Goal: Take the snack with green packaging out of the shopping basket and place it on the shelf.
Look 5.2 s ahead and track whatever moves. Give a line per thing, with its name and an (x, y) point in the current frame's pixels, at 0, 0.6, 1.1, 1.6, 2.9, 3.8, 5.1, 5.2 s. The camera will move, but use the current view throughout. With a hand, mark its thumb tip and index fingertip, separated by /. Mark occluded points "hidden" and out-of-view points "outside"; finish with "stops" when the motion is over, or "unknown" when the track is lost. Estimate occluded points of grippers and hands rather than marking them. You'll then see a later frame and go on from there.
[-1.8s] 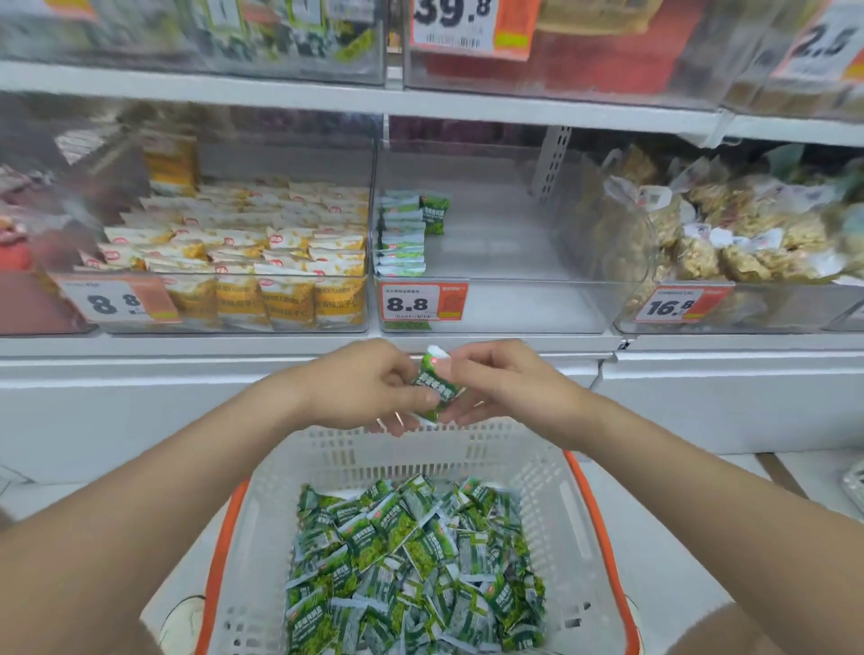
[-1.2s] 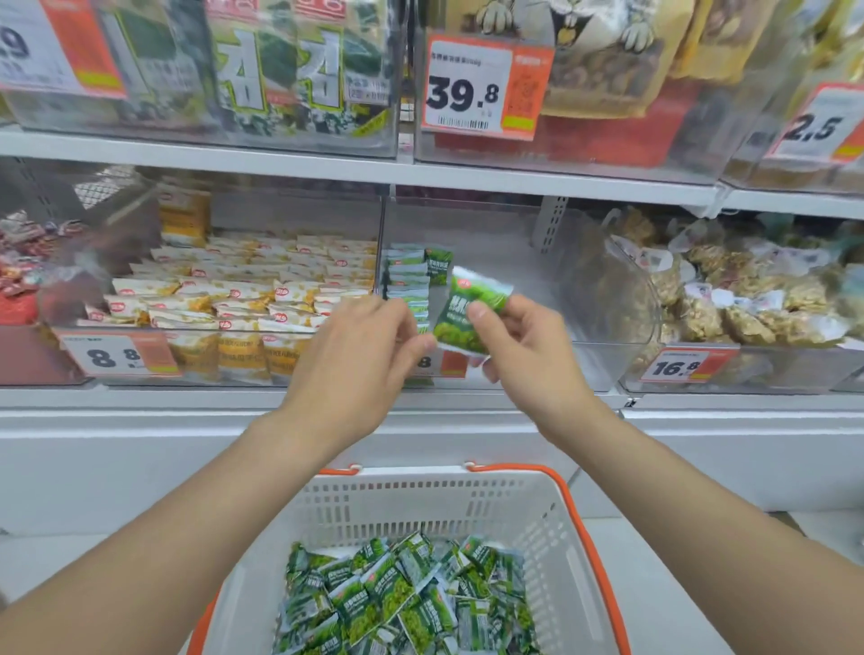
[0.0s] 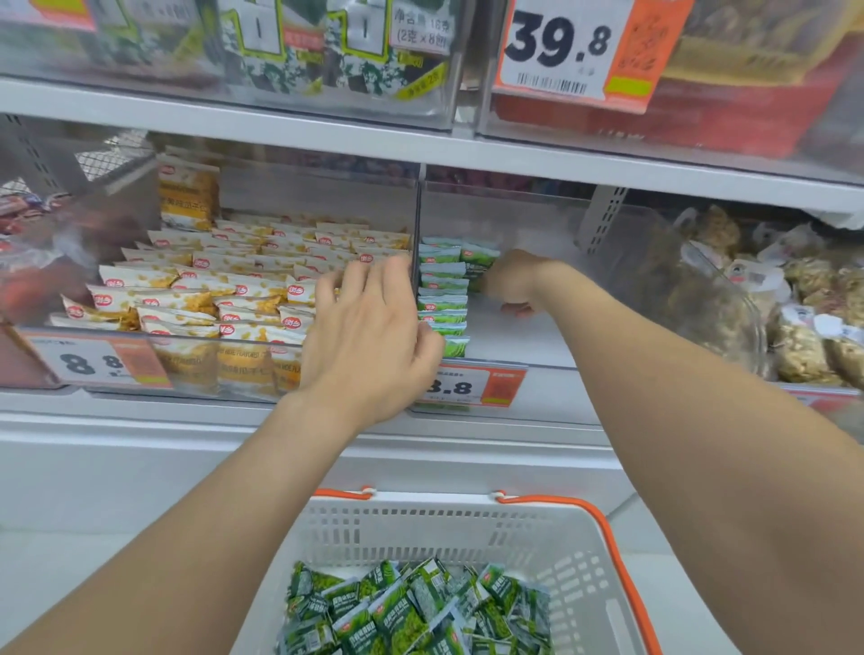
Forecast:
small green snack packet: hidden hidden hidden hidden (503, 301) (479, 280) (477, 286) (477, 286)
left hand: (421, 325)/(400, 280) (463, 505)/(466, 492) outside (416, 651)/outside (424, 332)/(420, 312) (420, 330)/(417, 337) outside outside
right hand: (496, 284)/(499, 286) (518, 540)/(516, 548) outside outside/(476, 643) (503, 299)/(516, 282) (479, 288)/(492, 292) outside outside

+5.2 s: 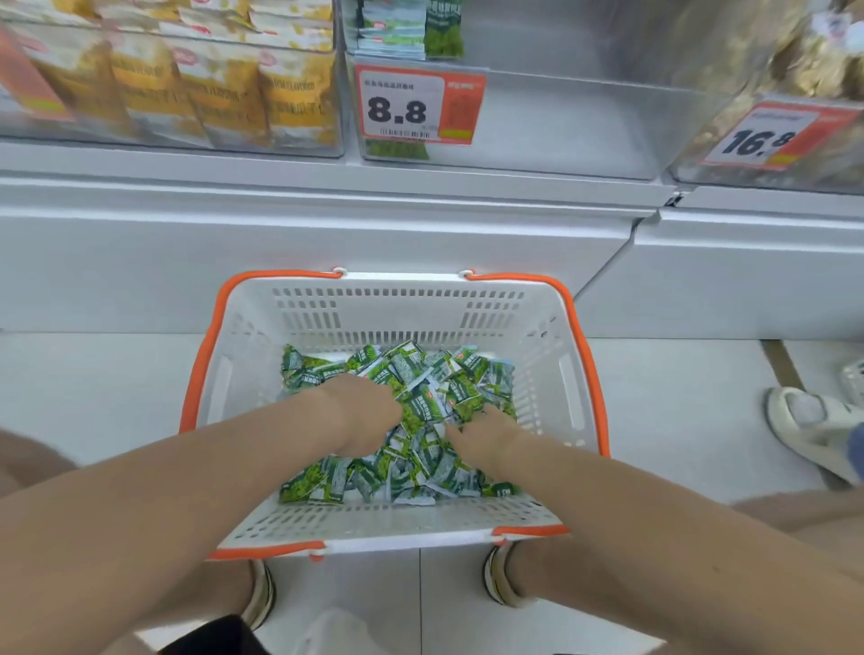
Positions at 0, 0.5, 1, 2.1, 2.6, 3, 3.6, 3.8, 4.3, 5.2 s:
small green snack packet: hidden (427, 374) (437, 274) (448, 33) (447, 25) stops
left hand: (374, 417)/(362, 428) (405, 399)/(413, 370) (417, 311)/(403, 286) (403, 43)/(375, 51) (403, 46)/(375, 54) (396, 43)/(374, 11) (388, 364)/(382, 372) (369, 397)/(356, 407) (381, 396)/(366, 410) (388, 218)/(392, 236)
right hand: (489, 451)/(452, 420) (454, 391)/(441, 384) (434, 265)/(434, 257) (453, 19)/outside (429, 21)/outside (483, 25)/(474, 43) (459, 341)/(475, 351) (464, 428)/(461, 414) (457, 462)/(424, 459) (414, 274)/(417, 279)

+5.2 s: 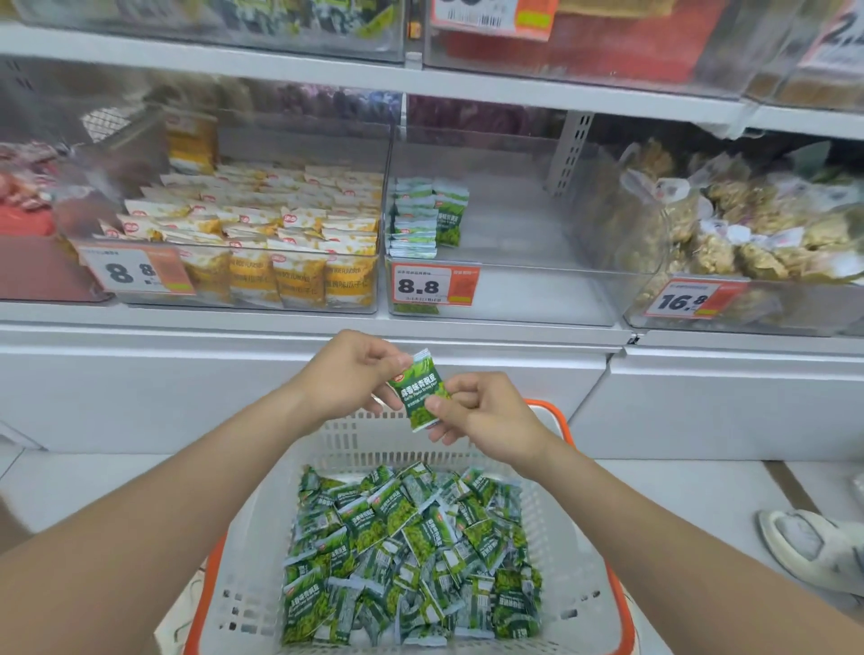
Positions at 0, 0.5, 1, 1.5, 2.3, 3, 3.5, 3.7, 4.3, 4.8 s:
small green snack packet: (420, 390) (471, 231) (460, 213) (447, 226) stops
small green snack packet: hidden hidden hidden hidden hidden hidden (454, 489) (443, 462) (433, 332) (492, 199)
left hand: (409, 359)/(411, 372) (384, 213)/(389, 214) (388, 245)/(393, 228) (387, 247)/(392, 238) (415, 456)/(402, 459) (412, 523)/(398, 536) (431, 525)/(432, 499) (447, 476)/(445, 441) (428, 327)/(419, 323) (403, 233)/(407, 225)
right hand: (428, 401)/(431, 405) (454, 247)/(463, 230) (447, 212)/(480, 212) (447, 233)/(464, 244) (461, 435)/(458, 449) (532, 578)/(523, 573) (505, 507)/(503, 516) (479, 452)/(486, 458) (433, 357)/(431, 340) (480, 208)/(502, 197)

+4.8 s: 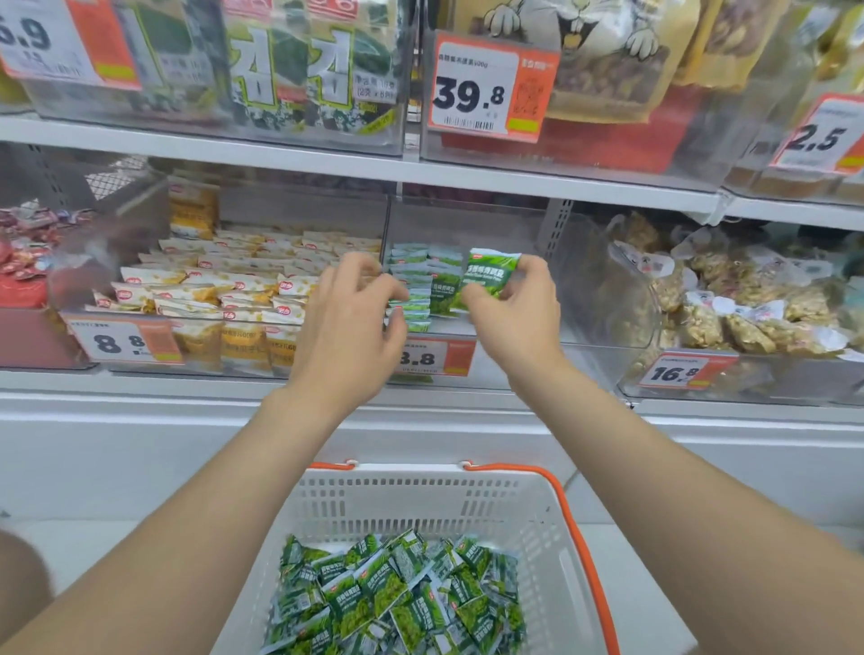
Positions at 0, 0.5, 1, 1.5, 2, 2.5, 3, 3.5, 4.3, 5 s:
small green snack packet: (486, 280) (450, 300) (444, 297) (444, 293) (444, 293) (444, 293) (444, 293) (444, 293) (444, 293) hidden
small green snack packet: hidden hidden hidden hidden hidden hidden (425, 550) (435, 424) (472, 285) (442, 299)
left hand: (398, 310)/(402, 301) (404, 298)/(384, 336) (403, 298)/(383, 334) (382, 366)/(385, 355) (356, 626)/(352, 631) (366, 612)/(403, 582) (404, 563)/(405, 557) (463, 451)/(438, 401) (405, 316)/(402, 286) (409, 320)/(406, 296)
right hand: (474, 287)/(495, 276) (440, 305)/(469, 288) (451, 307)/(458, 307) (449, 340)/(449, 350) (486, 614)/(489, 626) (465, 620)/(474, 634) (474, 569)/(464, 577) (435, 421)/(454, 421) (464, 297)/(485, 292) (437, 304)/(461, 290)

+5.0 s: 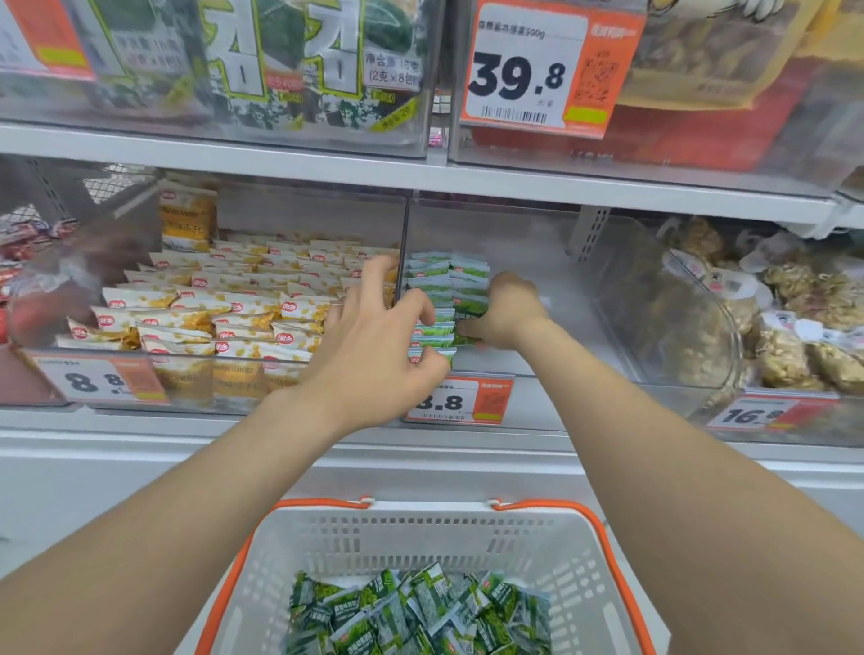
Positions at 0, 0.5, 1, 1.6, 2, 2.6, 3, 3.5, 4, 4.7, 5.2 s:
small green snack packet: hidden hidden hidden hidden hidden hidden hidden (449, 591) (487, 515) (506, 335) (474, 336)
left hand: (432, 353)/(429, 324) (426, 356)/(428, 322) (443, 363)/(428, 358) (443, 363)/(428, 350) (454, 543)/(429, 550) outside outside (437, 618)/(465, 603) (483, 472)/(477, 479) (445, 351)/(431, 327) (443, 347)/(421, 366)
right hand: (462, 325)/(489, 309) (499, 333)/(507, 329) (488, 335)/(474, 315) (514, 329)/(503, 337) (517, 540)/(516, 541) outside outside (528, 599)/(526, 614) (488, 537)/(489, 472) (503, 345)/(534, 343) (470, 341)/(489, 313)

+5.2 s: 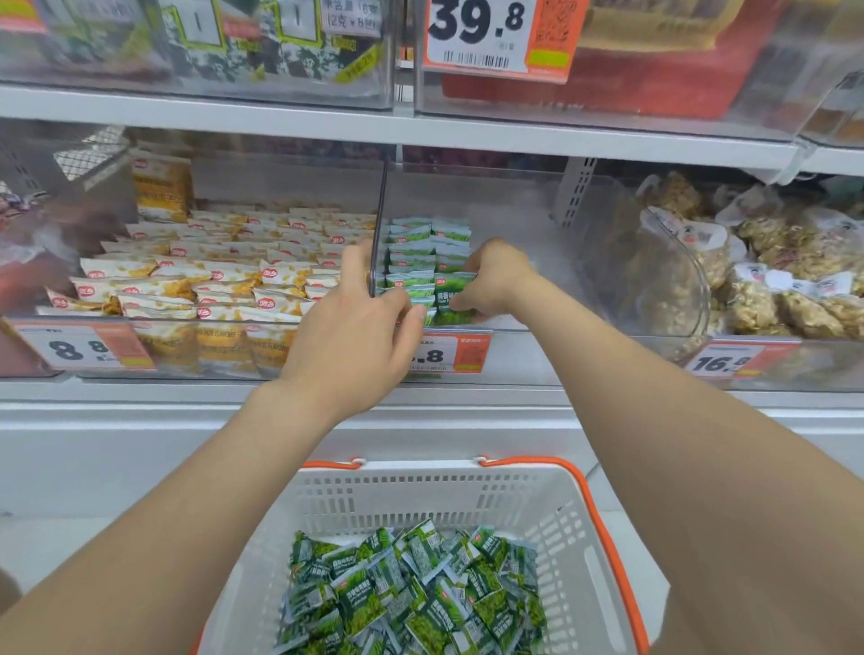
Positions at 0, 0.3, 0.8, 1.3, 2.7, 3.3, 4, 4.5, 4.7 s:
small green snack packet: hidden hidden hidden hidden (469, 530) (488, 345) (459, 298) (450, 301) (456, 307)
left hand: (419, 304)/(400, 325) (418, 303)/(399, 329) (404, 313)/(391, 293) (376, 600)/(356, 614) (462, 505)/(448, 473) (417, 342)/(425, 324) (414, 369)/(397, 327) (410, 376)/(394, 315) (414, 371)/(398, 322)
right hand: (451, 303)/(470, 276) (455, 296)/(489, 274) (484, 272)/(475, 282) (451, 592)/(459, 612) (467, 561)/(488, 529) (471, 356)/(464, 344) (450, 314)/(482, 294) (474, 303)/(479, 317) (501, 302)/(473, 310)

